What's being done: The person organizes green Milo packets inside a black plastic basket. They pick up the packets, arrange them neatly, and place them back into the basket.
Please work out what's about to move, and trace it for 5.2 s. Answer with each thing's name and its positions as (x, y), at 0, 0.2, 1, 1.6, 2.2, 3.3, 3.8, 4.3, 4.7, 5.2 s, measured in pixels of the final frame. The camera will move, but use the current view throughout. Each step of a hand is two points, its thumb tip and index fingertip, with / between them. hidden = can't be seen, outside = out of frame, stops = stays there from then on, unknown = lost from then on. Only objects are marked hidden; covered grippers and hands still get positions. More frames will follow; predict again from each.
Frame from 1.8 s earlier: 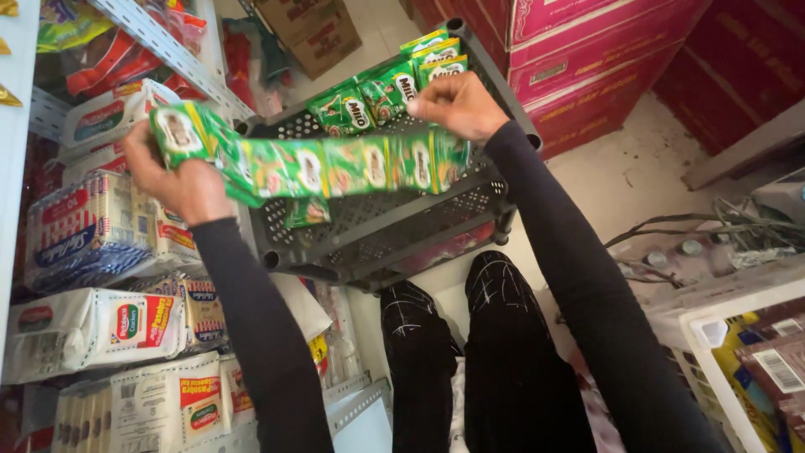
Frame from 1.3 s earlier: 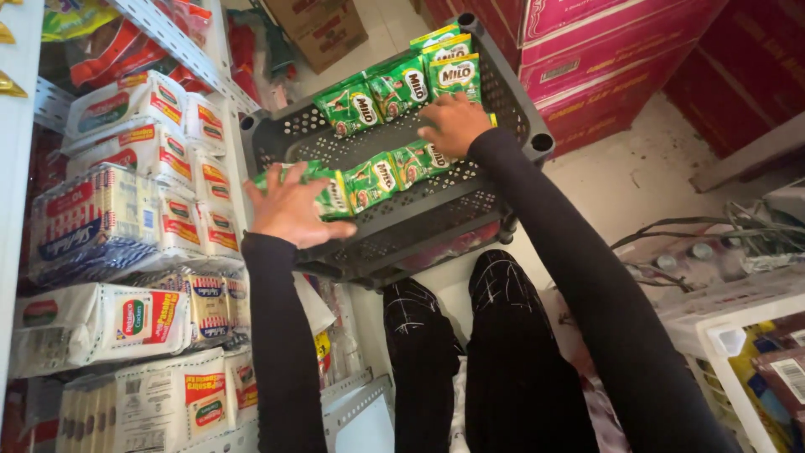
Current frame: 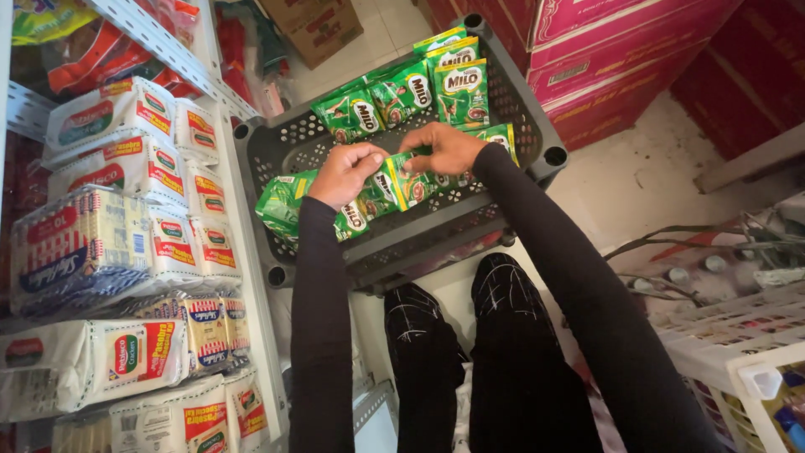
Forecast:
long strip of green Milo sachets: (390, 185) (389, 186) (387, 187) (387, 188) (389, 191) (380, 171) (368, 170) (340, 161) (358, 98) (367, 93)
left hand: (381, 158)/(388, 162) (382, 158)/(387, 164) (381, 163)/(381, 149) (390, 166)/(391, 166) (392, 172)/(389, 174) (353, 132)/(358, 141) (322, 123)/(342, 139) (292, 86)/(306, 109) (242, 21)/outside (366, 68)/(359, 19)
right hand: (406, 170)/(401, 164) (405, 172)/(395, 163) (412, 170)/(400, 164) (413, 175)/(407, 171) (401, 177)/(402, 178) (417, 131)/(418, 139) (409, 164)/(400, 117) (391, 190)/(382, 122) (378, 109)/(367, 78) (449, 64)/outside

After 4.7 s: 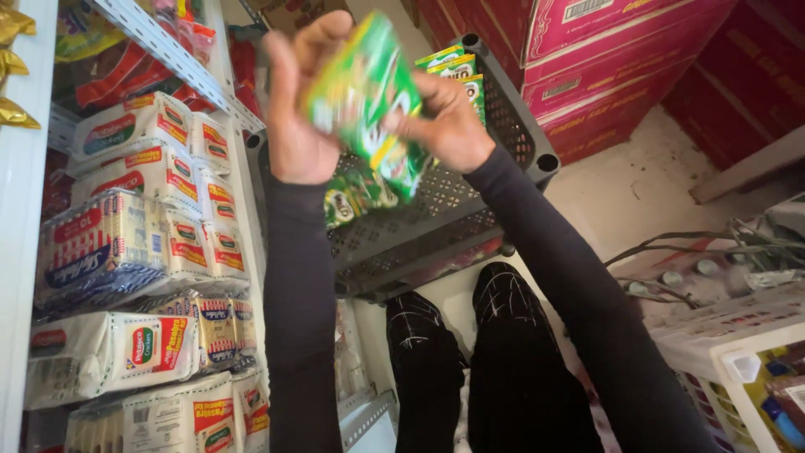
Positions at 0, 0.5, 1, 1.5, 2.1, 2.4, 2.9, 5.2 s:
long strip of green Milo sachets: (367, 116) (375, 111) (338, 112) (385, 149) (421, 163) (421, 154) (397, 79) (350, 181)
left hand: (267, 48)/(337, 27) (375, 88)/(370, 46) (280, 26)/(293, 8) (356, 93)/(356, 53) (406, 169)/(422, 100) (401, 163)/(423, 89) (419, 121)/(407, 92) (324, 188)/(320, 181)
right hand: (385, 125)/(375, 98) (450, 85)/(405, 20) (389, 191)/(374, 191) (410, 160)/(387, 163) (447, 117)/(415, 101) (441, 136)/(414, 87) (424, 86)/(421, 1) unknown

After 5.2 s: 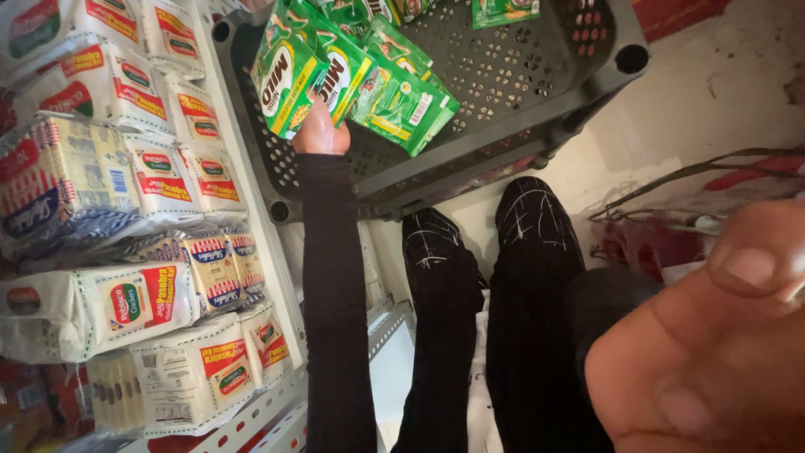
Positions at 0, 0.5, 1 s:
long strip of green Milo sachets: (346, 78) (333, 69) (294, 24)
left hand: (313, 89)/(309, 78) (280, 56)/(301, 33) (233, 3)/outside

